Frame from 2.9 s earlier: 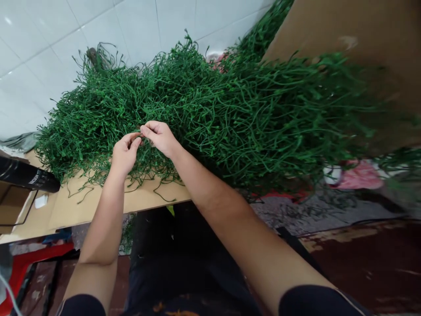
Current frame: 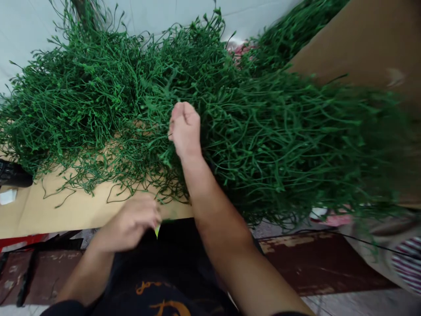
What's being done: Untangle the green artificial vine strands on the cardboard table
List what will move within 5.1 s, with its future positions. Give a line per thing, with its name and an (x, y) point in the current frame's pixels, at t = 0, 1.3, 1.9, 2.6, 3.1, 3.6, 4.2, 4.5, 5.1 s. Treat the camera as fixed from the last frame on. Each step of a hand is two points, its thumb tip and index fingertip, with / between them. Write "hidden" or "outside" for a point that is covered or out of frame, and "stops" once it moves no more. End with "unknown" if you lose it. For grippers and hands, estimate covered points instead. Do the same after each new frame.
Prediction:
bunch of green artificial vine strands: (153, 156) (135, 159) (142, 156) (144, 160) (146, 163) (144, 157) (149, 159) (150, 163) (153, 152)
left hand: (153, 211)/(151, 226) (123, 125)/(120, 139) (120, 126)/(118, 113) (151, 142)/(147, 145) (145, 123)/(143, 134) (122, 111)/(120, 123) (152, 122)/(145, 131) (159, 136)/(157, 135) (148, 172)/(152, 182)
right hand: (165, 106)/(159, 126) (133, 138)/(152, 150) (143, 135)/(157, 151) (150, 127)/(157, 143) (158, 125)/(156, 142) (154, 132)/(153, 150) (155, 127)/(152, 141) (151, 127)/(149, 138) (162, 118)/(162, 131)

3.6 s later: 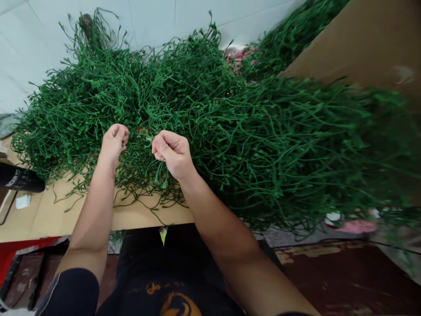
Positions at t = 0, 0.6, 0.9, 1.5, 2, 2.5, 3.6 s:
bunch of green artificial vine strands: (146, 163) (151, 165) (152, 169) (155, 159) (152, 165) (160, 163) (164, 159)
left hand: (125, 121)/(124, 132) (153, 131)/(147, 139) (160, 143)/(159, 143) (150, 177)/(154, 187) (146, 150)/(145, 133) (157, 160)/(155, 170) (180, 169)/(176, 157)
right hand: (154, 140)/(154, 157) (155, 135)/(153, 148) (152, 135)/(151, 145) (163, 126)/(164, 139) (164, 122)/(156, 135) (164, 119)/(159, 134) (183, 111)/(168, 124)

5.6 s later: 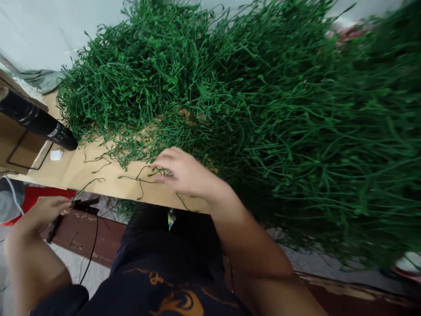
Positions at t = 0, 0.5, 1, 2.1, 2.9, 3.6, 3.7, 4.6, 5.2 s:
bunch of green artificial vine strands: (172, 145) (170, 145) (173, 139) (187, 138) (189, 133) (206, 120) (210, 116) (201, 139) (187, 141)
left hand: (78, 199)/(72, 207) (101, 167)/(101, 161) (123, 136)/(126, 132) (191, 129)/(188, 117) (175, 116)/(175, 114) (187, 127)/(183, 113) (186, 124)/(180, 111) (171, 110)/(171, 109) (170, 110)/(179, 108)
right hand: (152, 179)/(151, 170) (165, 178)/(161, 175) (196, 168)/(192, 168) (194, 108)/(209, 70) (208, 103)/(208, 106) (243, 61)/(233, 90) (274, 39)/(250, 80) (294, 24)/outside (190, 123)/(196, 127)

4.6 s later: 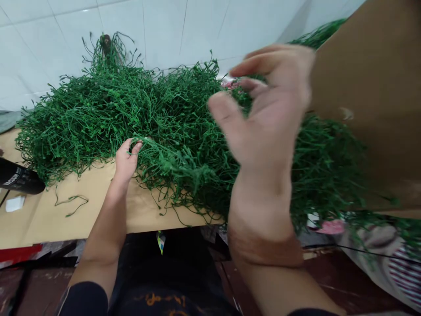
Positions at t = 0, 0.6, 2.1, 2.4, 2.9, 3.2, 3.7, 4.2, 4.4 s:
bunch of green artificial vine strands: (170, 163) (159, 167) (176, 165) (176, 165) (177, 165) (174, 167) (179, 161) (184, 166) (181, 168)
left hand: (141, 143)/(141, 142) (140, 144)/(147, 141) (170, 141)/(171, 135) (165, 131)/(159, 143) (158, 115)/(153, 137) (163, 121)/(158, 134) (141, 111)/(142, 121) (185, 146)/(178, 148) (174, 141)/(167, 149)
right hand: (200, 107)/(206, 80) (158, 153)/(163, 155) (184, 138)/(183, 151) (184, 137)/(182, 152) (184, 138)/(183, 152) (176, 141)/(178, 155) (195, 142)/(188, 155) (191, 140)/(184, 152) (191, 141)/(184, 154)

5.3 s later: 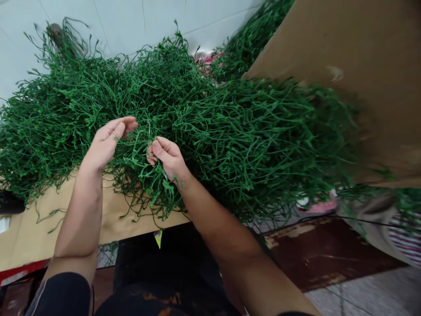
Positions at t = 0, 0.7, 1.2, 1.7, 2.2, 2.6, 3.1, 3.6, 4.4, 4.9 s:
bunch of green artificial vine strands: (151, 167) (149, 171) (150, 166) (152, 169) (151, 171) (151, 175) (149, 175) (151, 165) (154, 171) (143, 158)
left hand: (130, 122)/(137, 123) (131, 132)/(132, 139) (130, 128)/(131, 116) (145, 141)/(142, 152) (143, 133)/(146, 139) (153, 142)/(147, 141) (116, 130)/(116, 140) (125, 131)/(127, 123) (145, 157)/(144, 168) (128, 167)/(130, 176)
right hand: (151, 142)/(152, 154) (145, 150)/(152, 162) (151, 141)/(153, 156) (156, 138)/(156, 152) (152, 142)/(154, 154) (148, 148)/(150, 158) (147, 156)/(154, 169) (154, 138)/(156, 148) (149, 124)/(149, 141) (131, 110)/(141, 124)

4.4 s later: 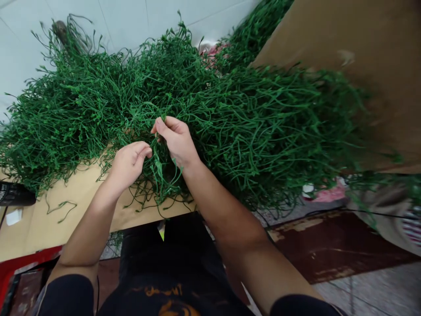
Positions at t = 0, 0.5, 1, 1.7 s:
bunch of green artificial vine strands: (158, 162) (147, 149) (148, 148) (150, 146)
left hand: (149, 148)/(148, 159) (133, 158)/(134, 167) (125, 158)/(125, 164) (139, 133)/(140, 143)
right hand: (152, 115)/(153, 132) (134, 103)/(144, 116) unknown

